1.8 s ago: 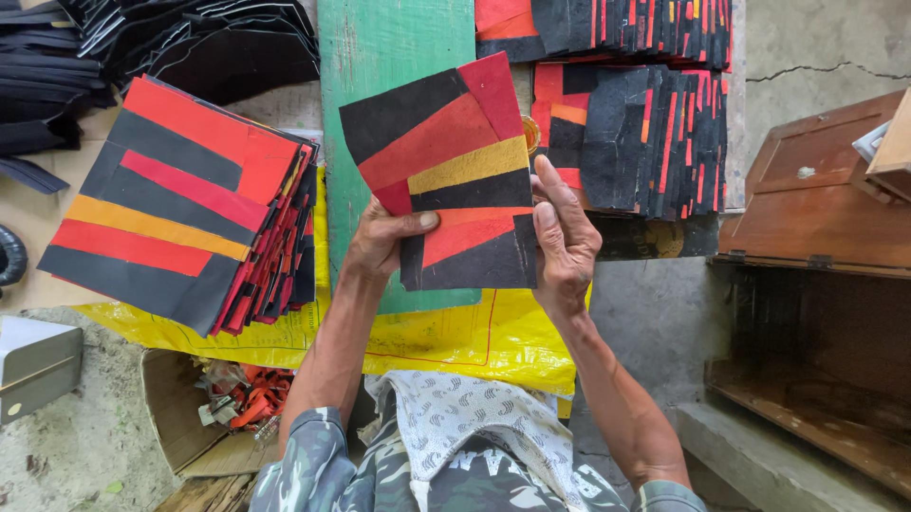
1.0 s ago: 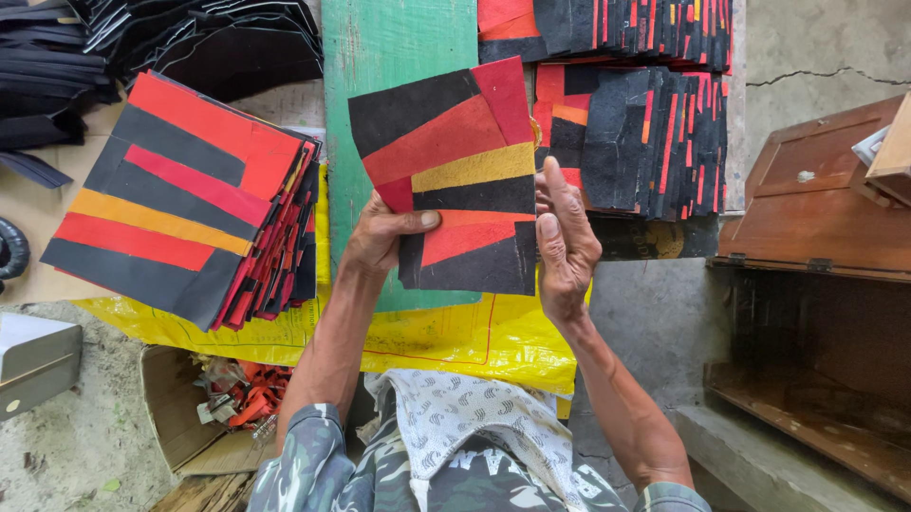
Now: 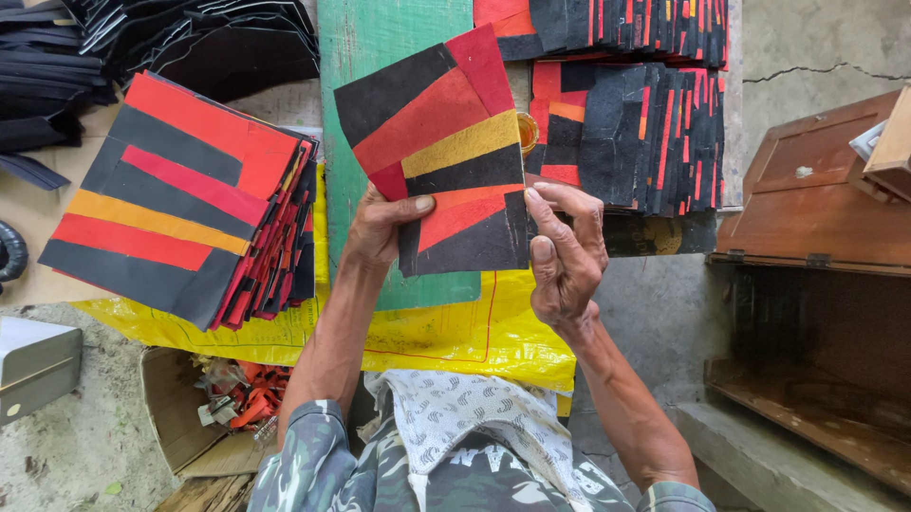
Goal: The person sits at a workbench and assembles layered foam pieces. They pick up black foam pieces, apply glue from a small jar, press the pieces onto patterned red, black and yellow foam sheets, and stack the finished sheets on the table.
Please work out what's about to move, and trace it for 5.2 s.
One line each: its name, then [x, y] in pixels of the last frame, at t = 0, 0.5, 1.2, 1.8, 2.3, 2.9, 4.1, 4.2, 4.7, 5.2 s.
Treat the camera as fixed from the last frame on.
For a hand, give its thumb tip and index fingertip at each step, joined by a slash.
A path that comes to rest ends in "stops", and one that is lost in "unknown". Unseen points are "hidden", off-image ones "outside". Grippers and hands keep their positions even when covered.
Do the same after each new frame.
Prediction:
red, black and yellow foam sheet with wedge pattern: [444, 154] [434, 135] [428, 127] [428, 126] [430, 130] [428, 129] [430, 130] [431, 132] [440, 134] [450, 135]
left hand: [429, 203]/[430, 157] [424, 189]/[421, 142] [420, 180]/[413, 132] [420, 179]/[419, 132] [422, 184]/[420, 132] [420, 183]/[418, 133] [422, 184]/[416, 134] [422, 186]/[416, 132] [428, 188]/[421, 128] [437, 187]/[440, 136]
right hand: [537, 236]/[529, 193] [549, 238]/[550, 183] [544, 255]/[536, 204] [550, 265]/[533, 213] [540, 270]/[525, 202] [533, 282]/[528, 229] [541, 273]/[537, 228] [535, 278]/[530, 229] [538, 264]/[525, 210] [539, 264]/[523, 213]

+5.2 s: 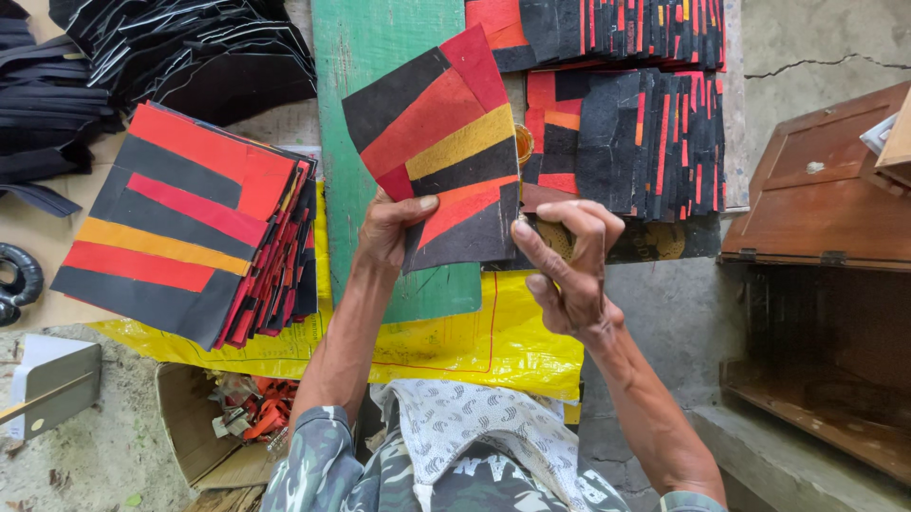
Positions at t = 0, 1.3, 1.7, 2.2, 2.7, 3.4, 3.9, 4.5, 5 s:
red, black and yellow foam sheet with wedge pattern: [443, 151] [486, 224] [489, 212] [487, 211] outside outside outside outside hidden
left hand: [431, 203]/[433, 151] [455, 248]/[484, 196] [463, 236]/[497, 186] [460, 231]/[495, 186] [471, 9]/outside outside outside outside outside
right hand: [532, 278]/[514, 228] [583, 190]/[581, 126] [596, 179]/[594, 112] [581, 191]/[575, 133] [686, 130]/[714, 70] [629, 141]/[646, 104] [628, 145]/[645, 112] [626, 139]/[641, 106] [577, 155]/[583, 124]

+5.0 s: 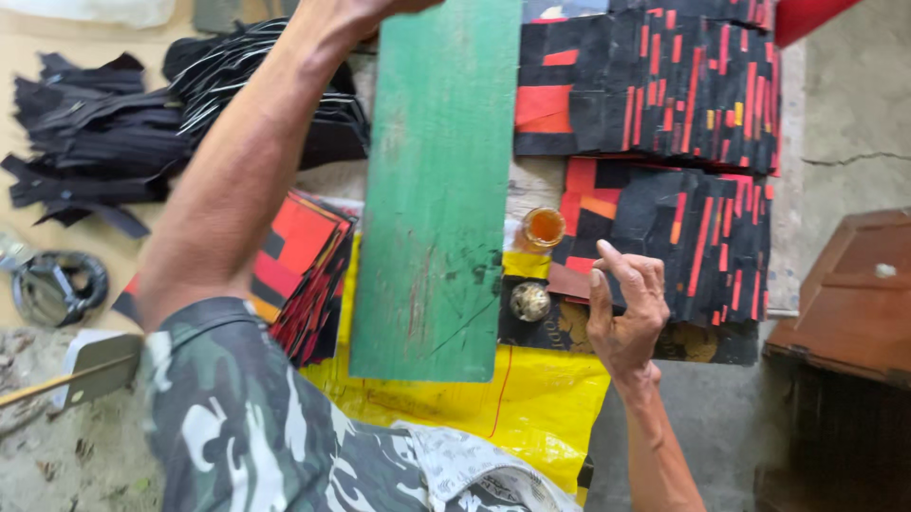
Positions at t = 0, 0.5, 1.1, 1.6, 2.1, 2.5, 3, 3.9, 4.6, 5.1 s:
curved black foam piece: [325, 139] [305, 139] [338, 92] [445, 232] [446, 242] [457, 237] [435, 237] [462, 269] [496, 322] [498, 318]
left hand: [412, 13]/[408, 25] [327, 134]/[338, 123] [308, 57]/[299, 60] [390, 257]/[417, 230] [445, 255]/[443, 218] [463, 218]/[435, 170] [425, 216]/[445, 192] [453, 241]/[483, 198] [509, 321]/[522, 252] [514, 315]/[525, 248]
right hand: [596, 269]/[604, 244] [579, 272]/[583, 245] [573, 271]/[575, 242] [588, 254]/[568, 227] [573, 244]/[544, 235] [571, 255]/[544, 243] [570, 248]/[548, 241] [573, 252]/[563, 227] [549, 276]/[556, 237] [548, 285]/[555, 247]

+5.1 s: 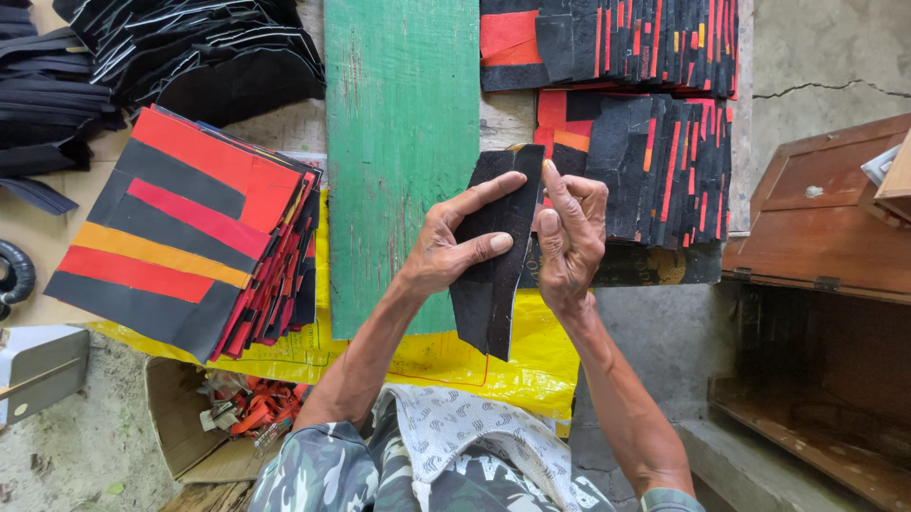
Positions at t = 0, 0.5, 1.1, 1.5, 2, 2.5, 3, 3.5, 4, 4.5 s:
curved black foam piece: [495, 250] [494, 250] [494, 247] [485, 227] [509, 192] [505, 185] [510, 195] [486, 177] [483, 166] [458, 141]
left hand: [512, 245]/[515, 177] [510, 245]/[516, 177] [510, 238]/[513, 171] [500, 220]/[497, 150] [517, 237]/[509, 172] [516, 229]/[504, 162] [516, 238]/[509, 170] [502, 218]/[486, 153] [480, 212]/[477, 165] [485, 202]/[472, 157]
right hand: [545, 210]/[548, 170] [552, 216]/[558, 159] [543, 225]/[544, 172] [547, 263]/[534, 226] [550, 228]/[559, 177] [545, 240]/[550, 189] [556, 228]/[556, 174] [528, 260]/[525, 211] [533, 203]/[525, 177] [523, 187]/[539, 163]

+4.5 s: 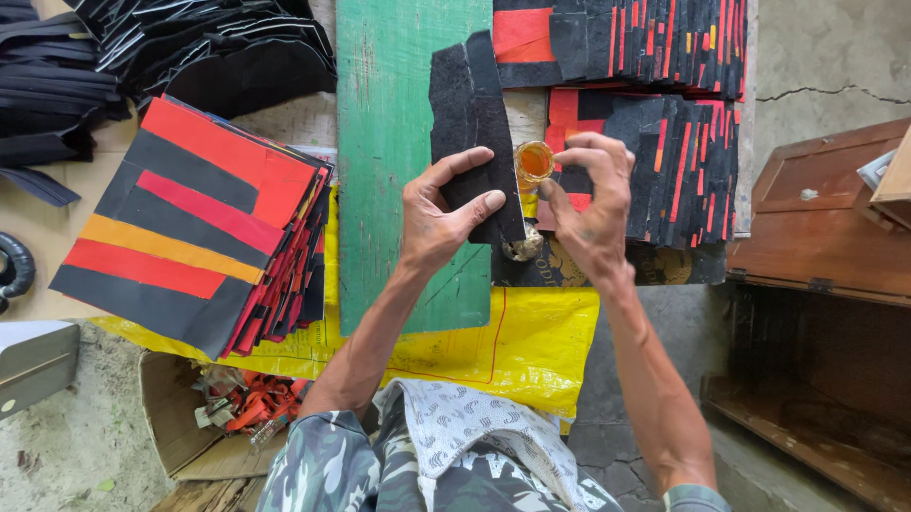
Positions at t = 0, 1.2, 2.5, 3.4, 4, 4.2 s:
curved black foam piece: [474, 139] [495, 142] [486, 130] [484, 132] [488, 133] [492, 137]
left hand: [500, 201]/[488, 156] [513, 207]/[503, 146] [508, 194]/[490, 135] [502, 188]/[487, 130] [506, 188]/[492, 130] [511, 191]/[498, 134]
right hand: [538, 186]/[555, 162] [544, 231]/[540, 187] [580, 246]/[548, 198] [566, 276]/[540, 225] [561, 281]/[534, 222] [568, 278]/[540, 219]

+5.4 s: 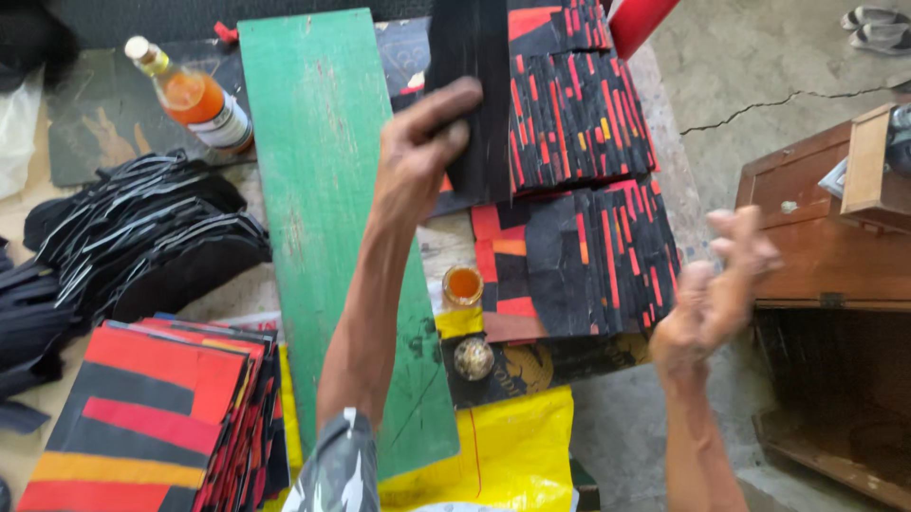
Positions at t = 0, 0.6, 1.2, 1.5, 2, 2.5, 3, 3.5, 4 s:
curved black foam piece: [470, 92] outside outside outside outside hidden hidden hidden hidden
red, black and yellow foam sheet with striped pattern: [135, 434] [135, 434] [135, 434] [135, 434] [135, 434] [135, 434] [135, 434] [135, 434] [354, 345]
left hand: [461, 137]/[465, 91] outside outside [549, 4]/outside outside [247, 162]/[255, 160] [195, 257]/[196, 240] [215, 394]/[222, 357] outside
right hand: [692, 265]/[740, 213] [621, 256]/[661, 219] [619, 260]/[643, 224] [619, 260]/[640, 225] [613, 259]/[632, 223] [537, 312]/[551, 277] [507, 339]/[513, 307] [494, 359]/[494, 324] [480, 311]/[475, 296]

